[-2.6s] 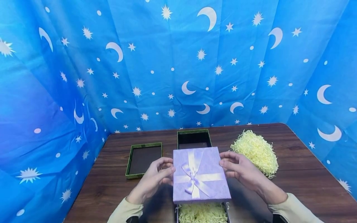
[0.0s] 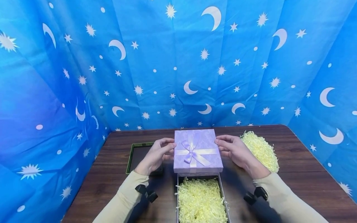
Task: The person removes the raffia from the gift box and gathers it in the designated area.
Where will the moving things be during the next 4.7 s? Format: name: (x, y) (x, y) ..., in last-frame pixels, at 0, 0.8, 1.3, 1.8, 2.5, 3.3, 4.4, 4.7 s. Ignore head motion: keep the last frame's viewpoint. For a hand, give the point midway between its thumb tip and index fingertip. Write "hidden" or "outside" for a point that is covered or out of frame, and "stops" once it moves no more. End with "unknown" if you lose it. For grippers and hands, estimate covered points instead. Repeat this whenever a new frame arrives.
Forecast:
purple gift box lid with ribbon bow: (197, 150) (196, 147) (195, 146) (196, 146) (196, 144) (196, 142) (195, 138) (196, 138)
left hand: (178, 142) (178, 140) (178, 140) (178, 139) (178, 137) (176, 135) stops
right hand: (217, 139) (216, 136) (216, 136) (216, 134) (217, 133) (219, 131) stops

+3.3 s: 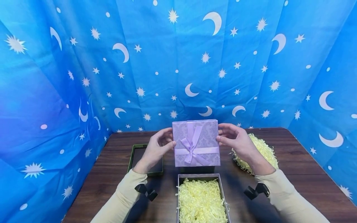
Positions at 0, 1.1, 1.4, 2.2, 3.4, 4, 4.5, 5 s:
left hand: (177, 135) (177, 135) (176, 136) (177, 140) (175, 146) (175, 149) stops
right hand: (219, 132) (222, 131) (222, 133) (222, 138) (223, 146) (222, 148) (222, 148) (225, 137)

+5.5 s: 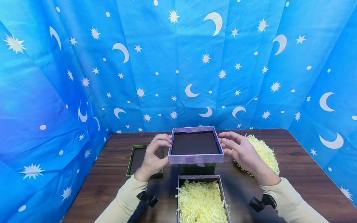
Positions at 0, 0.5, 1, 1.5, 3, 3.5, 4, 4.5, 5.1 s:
purple gift box lid with ribbon bow: (195, 144) (196, 143) (196, 144) (196, 146) (198, 146) (195, 147) (190, 148) (183, 150) (173, 155)
left hand: (175, 150) (175, 150) (176, 150) (175, 151) (178, 142) (176, 145) (171, 145) (165, 147) (156, 153)
right hand: (222, 138) (220, 139) (219, 141) (219, 144) (221, 146) (218, 146) (213, 148) (206, 149) (197, 153)

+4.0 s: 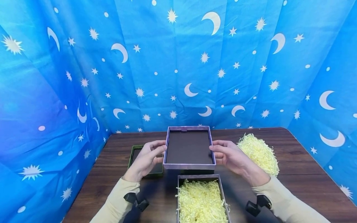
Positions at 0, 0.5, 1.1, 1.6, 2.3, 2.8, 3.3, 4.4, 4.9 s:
purple gift box lid with ribbon bow: (189, 147) (183, 150) (173, 155) (165, 158) (156, 164) (151, 170) (148, 175) (142, 184) (140, 188)
left hand: (170, 145) (164, 147) (155, 153) (149, 156) (140, 163) (135, 169) (132, 174) (126, 181) (125, 186)
right hand: (212, 147) (205, 149) (197, 153) (188, 155) (179, 159) (175, 165) (171, 171) (166, 187) (164, 191)

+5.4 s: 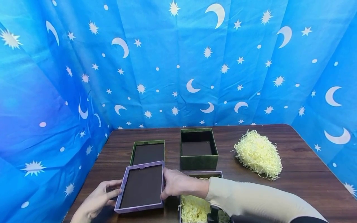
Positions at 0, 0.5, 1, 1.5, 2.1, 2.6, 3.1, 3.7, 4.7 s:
purple gift box lid with ribbon bow: (142, 186) (141, 188) (142, 190) (142, 194) stops
left hand: (127, 184) (127, 186) (127, 189) (128, 193) (129, 196) (126, 191) (127, 183) (148, 179) (184, 188)
right hand: (164, 189) (166, 189) (165, 192) (163, 197) (160, 196) (162, 195) (162, 181) (174, 178) (195, 205)

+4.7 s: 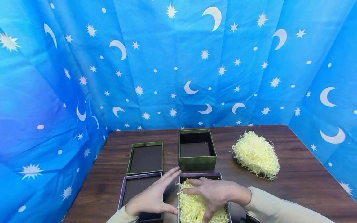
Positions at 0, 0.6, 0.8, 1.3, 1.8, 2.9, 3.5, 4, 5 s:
bunch of pale yellow raffia: (199, 206) (199, 207) (200, 208) (200, 207) (201, 204) (204, 197) (215, 192) (235, 188) (264, 194)
right hand: (194, 206) (198, 212) (200, 208) (205, 195) (208, 190) (221, 180) (235, 175) (254, 172) (281, 185)

